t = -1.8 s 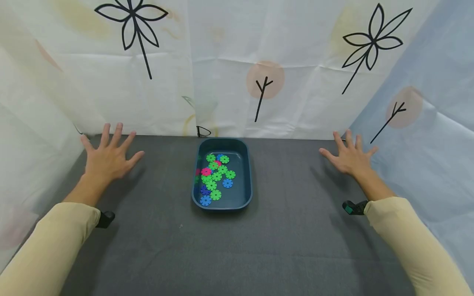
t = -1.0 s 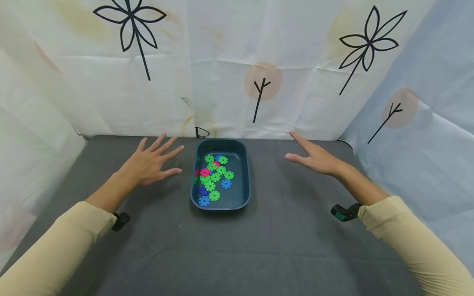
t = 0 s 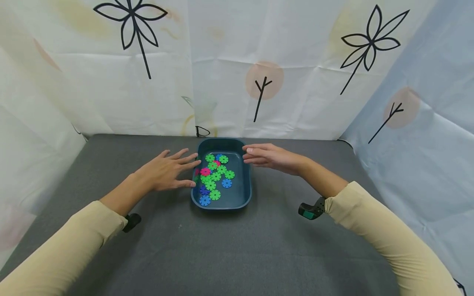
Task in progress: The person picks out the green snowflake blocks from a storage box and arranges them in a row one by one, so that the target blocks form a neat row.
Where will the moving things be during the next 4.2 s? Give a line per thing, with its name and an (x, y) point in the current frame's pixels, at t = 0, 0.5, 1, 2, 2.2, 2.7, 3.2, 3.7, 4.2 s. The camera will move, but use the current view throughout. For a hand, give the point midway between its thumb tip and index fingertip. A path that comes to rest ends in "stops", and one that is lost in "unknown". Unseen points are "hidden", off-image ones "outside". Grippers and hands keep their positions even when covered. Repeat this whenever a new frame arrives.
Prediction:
green snowflake block: (216, 195) (216, 195) (216, 195) (206, 199) (204, 200) (199, 199) (199, 200) (199, 199) (204, 200)
right hand: (245, 151) (227, 166) (219, 176) (203, 184) (201, 187) (195, 190) (196, 193) (196, 197) (201, 198)

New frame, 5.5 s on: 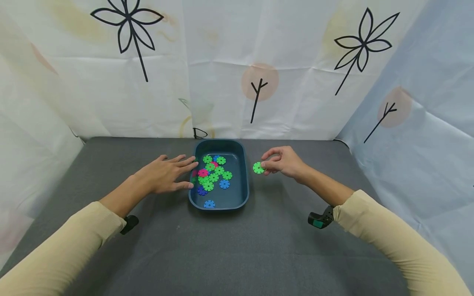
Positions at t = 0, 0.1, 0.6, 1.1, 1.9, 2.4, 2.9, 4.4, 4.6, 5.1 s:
green snowflake block: (258, 168) (260, 168) (257, 178) stops
green snowflake block: (209, 186) (209, 186) (209, 186) (209, 186) (209, 186) (209, 186) (209, 186) (203, 189) (200, 188) (198, 188)
right hand: (260, 164) (262, 164) (260, 175) (260, 176) (260, 177) (260, 176) (254, 157) (205, 179) (202, 179) (198, 179)

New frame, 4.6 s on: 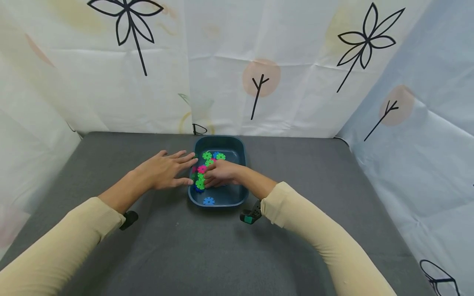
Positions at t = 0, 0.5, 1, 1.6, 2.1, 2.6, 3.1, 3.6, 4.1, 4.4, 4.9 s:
green snowflake block: (200, 184) (198, 184) (196, 185) (197, 187) (201, 199) (217, 198) (241, 191) (261, 177) (269, 175) stops
right hand: (202, 176) (198, 176) (195, 178) (196, 179) (199, 188) (215, 189) (239, 181) (262, 170) (273, 171) stops

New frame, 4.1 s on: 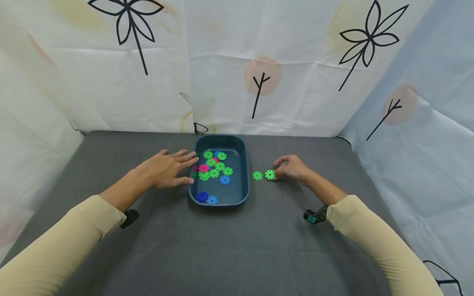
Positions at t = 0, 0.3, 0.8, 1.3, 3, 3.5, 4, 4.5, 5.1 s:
green snowflake block: (227, 171) (227, 171) (227, 171) (227, 171) (224, 173) (220, 178) (214, 189) (204, 195) (198, 197)
right hand: (274, 170) (273, 171) (272, 172) (272, 170) (220, 160) (216, 165) (209, 176) (203, 181) (198, 185)

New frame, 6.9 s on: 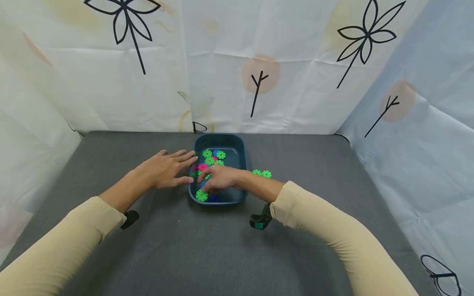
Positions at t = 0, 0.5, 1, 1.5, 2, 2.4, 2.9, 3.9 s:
green snowflake block: (201, 196) (222, 185) (258, 162) (275, 168) (277, 175) stops
right hand: (199, 188) (221, 177) (261, 157) (279, 164) (281, 172) (281, 173) (282, 174) (267, 151)

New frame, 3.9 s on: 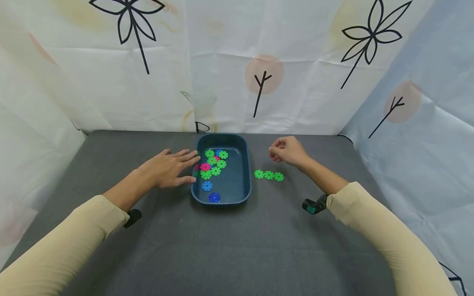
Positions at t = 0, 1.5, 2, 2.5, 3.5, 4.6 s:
green snowflake block: (216, 171) hidden (203, 171) (200, 173) (199, 178) (208, 191)
right hand: (269, 152) (208, 160) (203, 162) (200, 163) (197, 171) (207, 185)

